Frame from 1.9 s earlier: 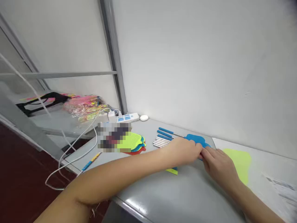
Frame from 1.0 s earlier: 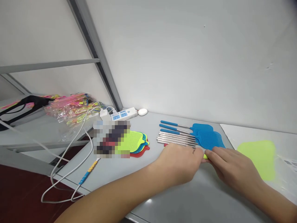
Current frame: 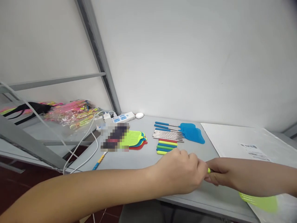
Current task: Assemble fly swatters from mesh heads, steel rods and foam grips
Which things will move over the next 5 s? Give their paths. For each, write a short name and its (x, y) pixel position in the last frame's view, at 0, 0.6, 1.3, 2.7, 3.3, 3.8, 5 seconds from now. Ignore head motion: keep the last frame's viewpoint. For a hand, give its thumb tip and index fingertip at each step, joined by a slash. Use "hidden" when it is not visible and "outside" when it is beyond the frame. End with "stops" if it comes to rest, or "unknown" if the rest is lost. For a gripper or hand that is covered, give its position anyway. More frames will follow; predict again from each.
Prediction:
neon green mesh swatter head: (261, 201) (242, 143) (226, 126) (235, 139) (234, 141) (236, 139) (195, 151)
neon green foam grip: (207, 170) (199, 165) (202, 160) (173, 164) (171, 157) (170, 156) (168, 157)
bare steel rod: hidden hidden hidden (194, 139) (195, 140) (198, 140) (245, 136)
left hand: (197, 169)/(192, 168) (209, 169)/(195, 176) (205, 162)/(196, 165) (170, 163)/(178, 162) (172, 164)/(174, 158) (171, 162)/(172, 155) (173, 167)/(176, 160)

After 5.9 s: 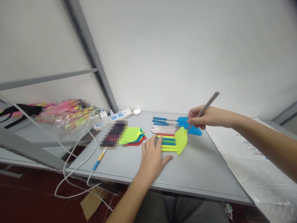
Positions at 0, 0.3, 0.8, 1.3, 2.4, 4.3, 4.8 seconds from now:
neon green mesh swatter head: (181, 141) (180, 141) (178, 143) (177, 143) (245, 164) (230, 147) (214, 178)
bare steel rod: (204, 109) (200, 109) (194, 108) (190, 108) (184, 154) (149, 155) (153, 169)
left hand: (170, 156)/(163, 138) (169, 153)/(158, 135) (167, 150)/(159, 136) (167, 150)/(160, 136) (165, 149)/(160, 132) (175, 160)/(170, 159) (180, 176)/(171, 176)
right hand: (187, 122)/(193, 126) (182, 129)/(187, 131) (179, 130)/(183, 133) (176, 129)/(178, 134) (204, 162)/(213, 169) (229, 144)/(225, 134) (219, 174)/(211, 159)

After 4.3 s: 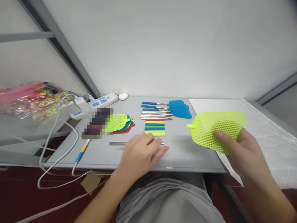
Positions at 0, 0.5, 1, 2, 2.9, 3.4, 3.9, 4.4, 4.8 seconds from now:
neon green mesh swatter head: (217, 131) (198, 159) (191, 155) (193, 149) (196, 141) (180, 116) (173, 111) stops
bare steel rod: (135, 144) (140, 156) (152, 111) (157, 114) hidden hidden hidden hidden hidden
left hand: (163, 146)/(157, 145) (167, 160)/(159, 160) (163, 113)/(167, 115) (167, 122)/(162, 112) (149, 117)/(143, 109) (149, 114)/(144, 108) (148, 110)/(144, 106) (147, 107)/(143, 104) (147, 107)/(143, 104)
right hand: (217, 128)/(214, 117) (204, 156)/(197, 141) (196, 150)/(191, 142) (201, 144)/(194, 136) (199, 140)/(196, 134) (181, 117)/(179, 114) (173, 114)/(173, 113) (174, 111)/(174, 110) (173, 111)/(173, 110)

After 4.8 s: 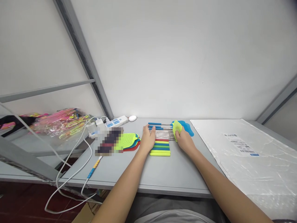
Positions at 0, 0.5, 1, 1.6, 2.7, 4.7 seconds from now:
neon green mesh swatter head: (177, 129) (182, 133) (155, 159) (122, 152) (123, 142) (128, 140)
blue mesh swatter head: (181, 123) (181, 123) (181, 123) (181, 123) (181, 123) (185, 116)
steel rod with blue foam grip: (160, 124) (160, 124) (160, 124) (160, 124) (160, 124) (165, 119)
left hand: (154, 127)/(150, 124) (159, 130)/(158, 123) (154, 165)/(155, 166) (137, 156)/(137, 147) (131, 155)/(128, 146) (161, 156)/(161, 146)
right hand: (177, 130)/(177, 130) (182, 134)/(180, 133) (155, 147)/(155, 140) (119, 169)/(122, 137) (127, 138)/(129, 135) (171, 119)/(171, 118)

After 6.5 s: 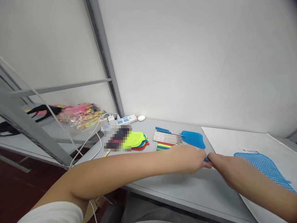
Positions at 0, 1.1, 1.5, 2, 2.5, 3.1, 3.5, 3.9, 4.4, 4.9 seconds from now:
blue mesh swatter head: (262, 168) (252, 160) (232, 168) (236, 176) (252, 173) (235, 176) (220, 179) (178, 171) (164, 153) (134, 138)
steel rod with blue foam grip: (207, 159) (188, 168) (174, 164) (175, 168) (160, 162) (168, 175) (168, 179) (145, 163) (143, 153) (147, 172)
left hand: (213, 166)/(200, 161) (188, 169)/(181, 177) (177, 166)/(167, 172) (188, 174)/(182, 177) (178, 169)/(170, 176) (192, 184)/(182, 186) (208, 193)/(189, 183) (167, 153)/(167, 158) (156, 150)/(157, 147) (172, 179)/(160, 175)

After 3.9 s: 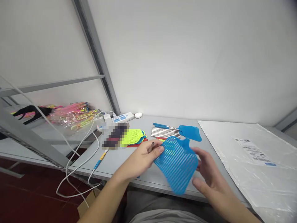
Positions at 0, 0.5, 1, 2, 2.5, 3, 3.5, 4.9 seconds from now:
blue mesh swatter head: (177, 164) (164, 148) (132, 135) stops
steel rod with blue foam grip: (145, 159) (143, 150) (148, 167) (150, 165) (171, 165) (203, 165) (200, 173) (178, 175)
left hand: (166, 148)/(166, 152) (154, 145)/(156, 143) (172, 172)/(159, 169) (172, 171)/(162, 167) (156, 190)/(167, 195) (181, 145)/(184, 150) (178, 162)/(180, 164) (167, 164)/(176, 171)
right hand: (191, 176)/(189, 149) (183, 146)/(175, 144) (143, 131)/(140, 131) (141, 134)/(140, 135) (165, 169)/(155, 156) (208, 173)/(204, 166) (206, 181)/(199, 175) (180, 180)/(175, 177)

